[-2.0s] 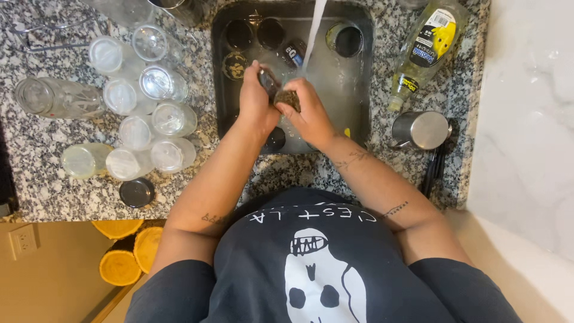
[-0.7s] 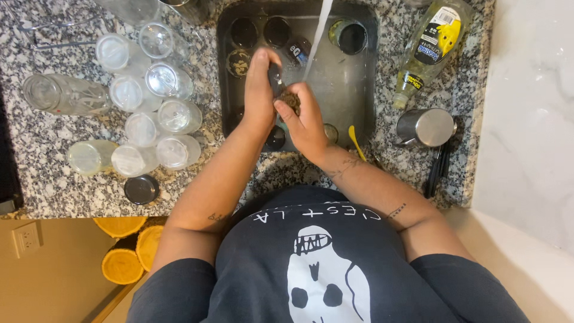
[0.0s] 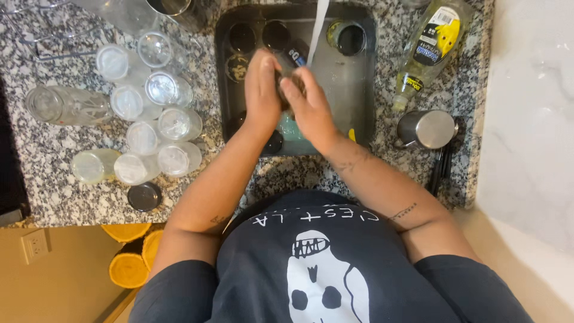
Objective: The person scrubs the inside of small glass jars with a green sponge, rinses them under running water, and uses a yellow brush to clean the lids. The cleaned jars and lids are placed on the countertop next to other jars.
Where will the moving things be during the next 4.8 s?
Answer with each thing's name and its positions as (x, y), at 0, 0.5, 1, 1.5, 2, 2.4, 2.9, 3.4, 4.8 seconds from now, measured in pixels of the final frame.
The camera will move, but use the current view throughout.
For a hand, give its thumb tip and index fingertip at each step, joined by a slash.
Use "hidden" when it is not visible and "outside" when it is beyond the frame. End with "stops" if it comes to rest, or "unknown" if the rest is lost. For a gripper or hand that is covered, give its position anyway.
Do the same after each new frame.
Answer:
black jar lid: (279, 83) (280, 86) (277, 80) (280, 76) (296, 72) (290, 82) (280, 87) stops
brownish metal scouring pad: (292, 88) (291, 100) (290, 93) (300, 108) (321, 79) (311, 75) (296, 81) (295, 86) (310, 81)
left hand: (264, 58)/(277, 75) (263, 60)/(278, 74) (265, 60)/(277, 73) (269, 40)/(275, 59) (293, 57)/(293, 56) (286, 64)/(287, 67) (265, 78)/(278, 67) (262, 84)/(279, 73) (257, 70)/(279, 67)
right hand: (283, 82)/(288, 92) (285, 91)/(283, 97) (284, 87)/(280, 90) (291, 106)/(299, 104) (320, 64)/(316, 65) (307, 53)/(308, 58) (290, 76)/(292, 69) (285, 79)/(277, 76) (304, 72)/(304, 68)

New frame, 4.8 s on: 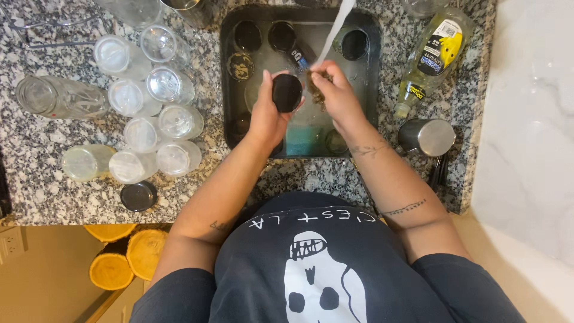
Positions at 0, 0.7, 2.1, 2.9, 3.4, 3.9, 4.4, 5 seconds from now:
black jar lid: (286, 92) (281, 94) (282, 97) (289, 87) (289, 103) (288, 106) (293, 115) (292, 123)
brownish metal scouring pad: (318, 88) (297, 107) (297, 111) (320, 72) (314, 90) (311, 97) (310, 99) (308, 115)
left hand: (266, 74)/(287, 72) (266, 76)/(287, 81) (269, 80)/(287, 86) (267, 67)/(276, 72) (312, 123)/(299, 78) (300, 122)/(296, 93) (302, 127)/(299, 105) (304, 132)/(304, 105)
right hand: (313, 78)/(313, 75) (286, 106)/(286, 99) (285, 112)/(284, 107) (312, 61)/(315, 59) (301, 87)/(303, 77) (298, 93)/(298, 87) (294, 88)/(303, 94) (288, 110)/(300, 113)

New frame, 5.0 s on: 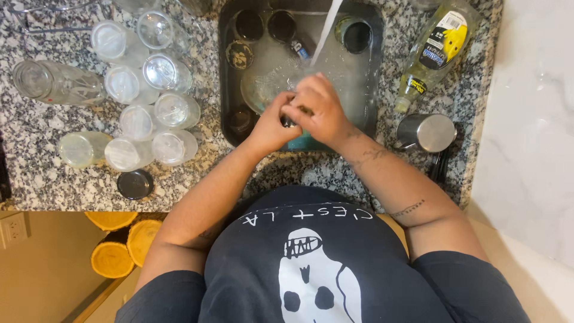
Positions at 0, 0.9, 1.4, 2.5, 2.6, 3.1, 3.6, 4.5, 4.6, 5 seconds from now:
black jar lid: (288, 118) (291, 121) (292, 113) (310, 73) (307, 82) (287, 90) (274, 78) (284, 87) (286, 81) (288, 88)
brownish metal scouring pad: (303, 109) (303, 106) (319, 84) (327, 79) (318, 82) (297, 101) (291, 102) (299, 101) (298, 100) (301, 96)
left hand: (299, 128)/(300, 100) (298, 130)/(300, 112) (299, 130)/(303, 101) (311, 51)/(314, 56) (309, 59)/(312, 68) (280, 75)/(286, 76) (274, 74)/(274, 63) (277, 68)/(285, 69) (284, 74)/(288, 67) (283, 71)/(286, 71)
right hand: (282, 104)/(295, 108) (287, 99)/(297, 105) (321, 65)/(320, 77) (333, 67)/(331, 61) (310, 79)/(317, 75) (286, 101)/(294, 98) (284, 95)/(291, 100) (287, 105)/(296, 105) (291, 91)/(298, 100) (291, 86)/(300, 98)

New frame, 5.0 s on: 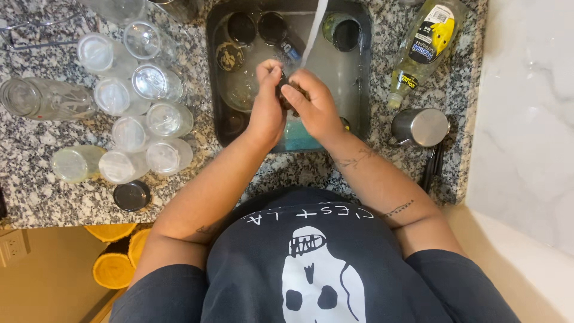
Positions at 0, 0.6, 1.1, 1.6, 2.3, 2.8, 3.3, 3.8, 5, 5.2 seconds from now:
black jar lid: (283, 88) (272, 84) (266, 86) (277, 90) (265, 87) (267, 74) (265, 78) (253, 86) (258, 84) (259, 82)
brownish metal scouring pad: (295, 96) (323, 79) (293, 84) (286, 101) (277, 95) (278, 82) (276, 92) (289, 91) (266, 92) (264, 93)
left hand: (276, 72)/(279, 71) (253, 63)/(282, 62) (246, 63)/(272, 63) (275, 72)/(283, 69) (257, 68)/(272, 65) (262, 57)/(276, 57) (256, 67)/(269, 60) (246, 76)/(256, 66) (252, 72)/(258, 67) (255, 70)/(260, 65)
right hand: (284, 87)/(294, 98) (323, 65)/(327, 55) (286, 99)/(279, 71) (280, 107)/(274, 102) (268, 93)/(269, 89) (273, 80)/(273, 81) (262, 93)/(264, 92) (274, 85)/(273, 80) (265, 89)/(268, 88) (251, 101)/(256, 101)

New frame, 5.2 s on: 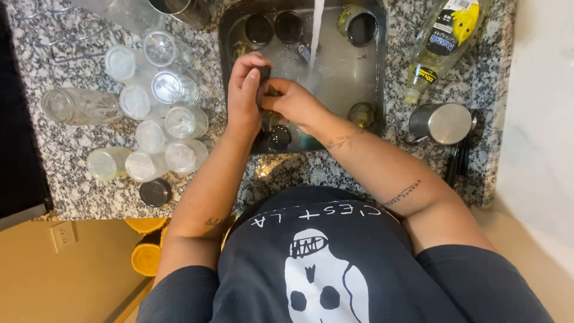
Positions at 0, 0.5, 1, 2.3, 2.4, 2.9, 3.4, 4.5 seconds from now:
brownish metal scouring pad: (271, 93) (273, 91) (285, 89) (282, 92) (281, 98) (271, 100) hidden (277, 94)
left hand: (258, 71)/(263, 66) (258, 67)/(263, 62) (260, 86)/(272, 60) (262, 71)/(272, 65) (259, 72)/(272, 66) (249, 76)/(261, 70) (251, 73)/(264, 66) (247, 83)/(258, 72)
right hand: (258, 101)/(263, 101) (257, 97)/(263, 99) (275, 90)/(275, 89) (283, 91)/(280, 92) (269, 106)/(269, 105) (267, 106)/(265, 100) (269, 80)/(274, 82) (275, 97)/(273, 90)

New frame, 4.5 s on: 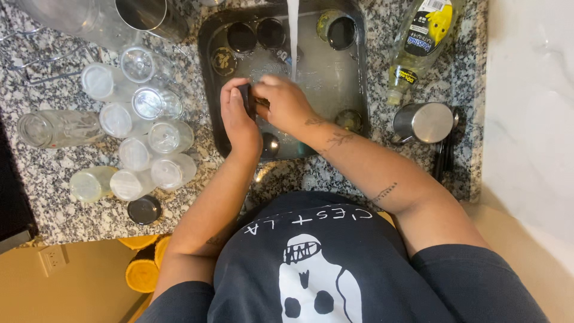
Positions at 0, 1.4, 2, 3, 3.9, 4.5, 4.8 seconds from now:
black jar lid: (247, 100) (236, 97) (239, 97) (248, 98) (245, 103) (235, 98) (232, 92)
left hand: (229, 94)/(239, 83) (227, 97)/(237, 77) (224, 91)/(240, 78) (239, 91)/(245, 78) (238, 108)/(242, 76) (223, 90)/(235, 72) (221, 84)/(235, 72)
right hand: (259, 105)/(257, 98) (243, 118)/(243, 120) (245, 114)/(246, 115) (246, 115)/(246, 113) (259, 108)/(258, 106) (247, 88)/(252, 93) (238, 108)/(235, 111)

